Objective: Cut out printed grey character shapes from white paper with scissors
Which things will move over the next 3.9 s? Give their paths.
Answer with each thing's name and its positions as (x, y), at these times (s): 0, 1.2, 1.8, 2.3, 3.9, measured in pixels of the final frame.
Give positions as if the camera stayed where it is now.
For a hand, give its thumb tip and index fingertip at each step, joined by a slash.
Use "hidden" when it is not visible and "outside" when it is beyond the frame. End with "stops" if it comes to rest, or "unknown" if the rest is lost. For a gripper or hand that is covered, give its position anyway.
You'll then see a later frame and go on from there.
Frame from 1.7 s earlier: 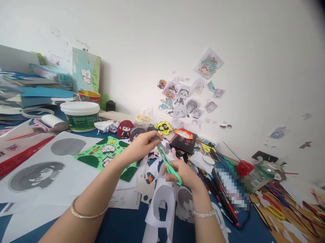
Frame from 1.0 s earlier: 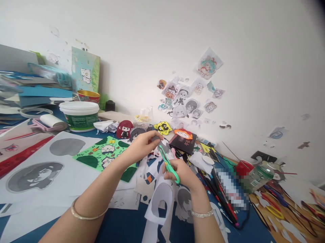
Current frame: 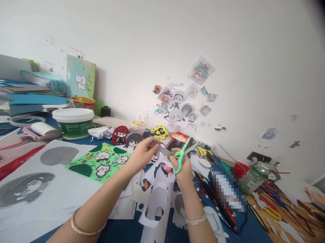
left hand: (160, 144)/(161, 144) (163, 147)/(163, 147) (163, 147)/(163, 147) (158, 142)/(158, 141) (171, 188)/(164, 188)

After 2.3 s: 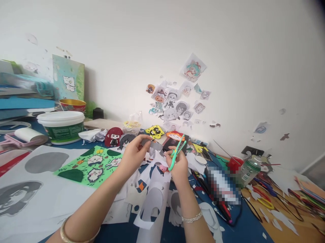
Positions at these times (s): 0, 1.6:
white sheet with grey prints: (153, 201) (155, 207)
left hand: (151, 142)/(152, 141) (166, 188)/(159, 188)

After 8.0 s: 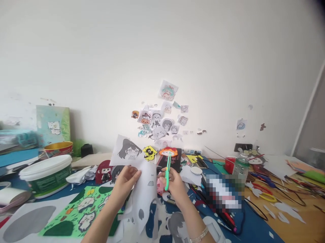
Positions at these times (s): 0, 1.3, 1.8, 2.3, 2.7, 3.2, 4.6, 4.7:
green scissors: (168, 169) (173, 170) (170, 173) (170, 174) (174, 171) (160, 177) (154, 187) (154, 187)
white sheet with grey prints: (141, 179) (150, 176) (145, 173) (148, 176) (150, 178) (139, 174) (144, 173) (143, 174)
left hand: (142, 170)/(133, 175) (150, 186)/(140, 192) (145, 172)/(137, 179) (147, 174)/(140, 179) (151, 177)/(147, 183) (148, 172)/(143, 179) (148, 172)/(145, 178) (148, 172)/(146, 177)
right hand: (160, 177)/(162, 172) (165, 176)/(168, 168) (163, 178)/(165, 171) (161, 179)/(164, 172) (164, 174)/(168, 170) (149, 186)/(154, 180) (143, 198)/(147, 194) (144, 197)/(147, 194)

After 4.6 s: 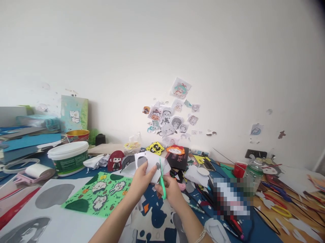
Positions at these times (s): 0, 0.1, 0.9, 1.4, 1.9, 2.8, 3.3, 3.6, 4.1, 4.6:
green scissors: (162, 180) (162, 180) (162, 181) (164, 182) (163, 183) (162, 188) (165, 179) (163, 180) (161, 182) (165, 182)
white sheet with grey prints: (153, 165) (153, 166) (155, 165) (156, 166) (156, 166) (159, 171) (164, 165) (164, 165) (166, 168) (163, 164)
left hand: (158, 165)/(154, 170) (158, 165)/(155, 169) (157, 165)/(153, 172) (158, 167)/(152, 174) (157, 169)/(152, 175) (154, 173)/(150, 178) (163, 168)/(161, 179) (158, 165)/(161, 178) (151, 162)/(152, 172) (156, 166)/(151, 176)
right hand: (151, 188)/(154, 185) (152, 188)/(154, 185) (152, 188)/(155, 187) (154, 189)/(157, 173) (153, 191)/(156, 176) (155, 197)/(159, 192) (155, 185)/(158, 179) (155, 189)/(156, 181) (153, 192)/(156, 185) (157, 189)/(158, 184)

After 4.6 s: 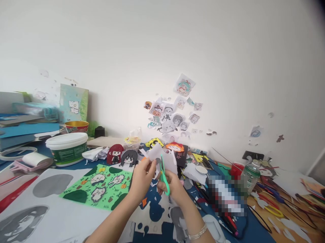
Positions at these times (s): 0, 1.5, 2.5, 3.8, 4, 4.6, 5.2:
white sheet with grey prints: (164, 160) (165, 161) (165, 160) (165, 164) (165, 163) (168, 162) (167, 166)
left hand: (156, 161)/(152, 172) (160, 162)/(154, 172) (157, 161)/(153, 171) (158, 164)/(151, 173) (159, 164)/(154, 173) (160, 166)/(156, 175) (160, 168)/(154, 175)

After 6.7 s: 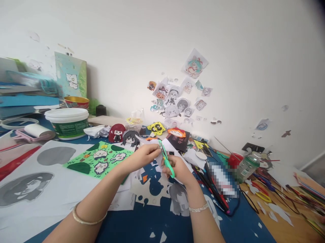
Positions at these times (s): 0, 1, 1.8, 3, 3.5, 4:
left hand: (162, 150)/(156, 158) (162, 142)/(158, 150) (160, 143)/(155, 150) (160, 145)/(155, 152) (162, 147)/(155, 156) (162, 147)/(155, 155)

